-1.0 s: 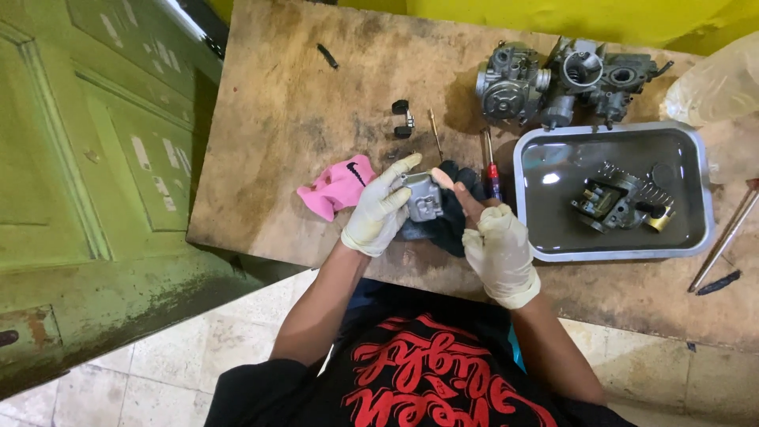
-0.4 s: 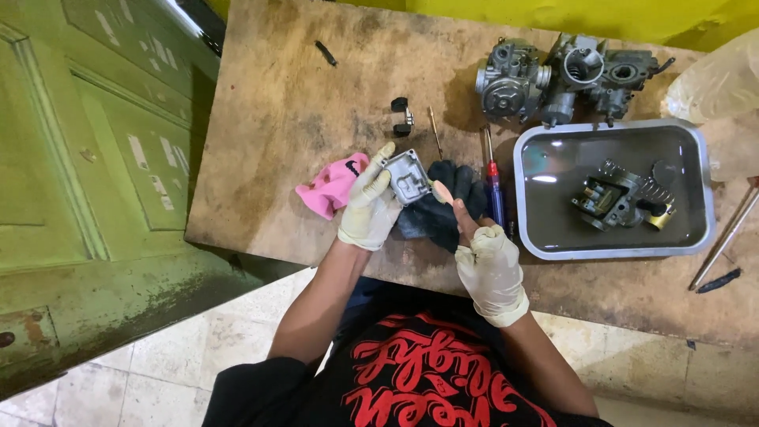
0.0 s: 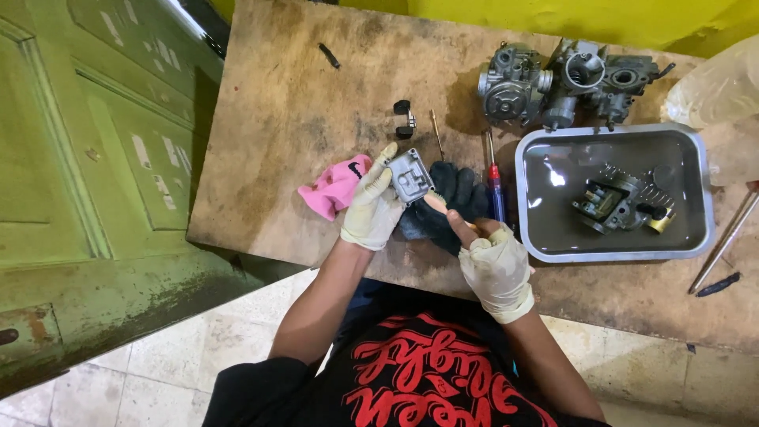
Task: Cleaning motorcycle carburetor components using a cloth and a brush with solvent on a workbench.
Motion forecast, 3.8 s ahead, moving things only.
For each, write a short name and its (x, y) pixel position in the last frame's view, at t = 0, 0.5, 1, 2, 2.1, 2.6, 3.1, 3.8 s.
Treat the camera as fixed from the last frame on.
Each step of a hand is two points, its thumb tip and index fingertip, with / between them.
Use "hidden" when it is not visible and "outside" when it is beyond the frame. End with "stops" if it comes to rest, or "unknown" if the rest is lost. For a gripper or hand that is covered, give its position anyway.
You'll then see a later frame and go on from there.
silver carburetor float bowl: (409, 177) (413, 178) (415, 175) (424, 172) (426, 173) (426, 173) (430, 175) (458, 177)
peach toothbrush: (472, 227) (482, 228) (569, 218) (459, 222) (463, 223) (474, 218) (460, 215) (501, 206)
left hand: (391, 170)/(395, 145) (394, 169)/(399, 146) (394, 170)/(401, 146) (413, 177)/(410, 145) (411, 178)/(408, 148) (413, 180)/(407, 158) (410, 173)/(412, 155) (396, 170)/(409, 153)
right hand: (467, 241)/(452, 215) (480, 232)/(491, 221) (565, 222)/(569, 229) (452, 228)/(455, 210) (460, 231)/(452, 210) (468, 239)/(476, 226) (426, 204)/(453, 175) (480, 202)/(488, 173)

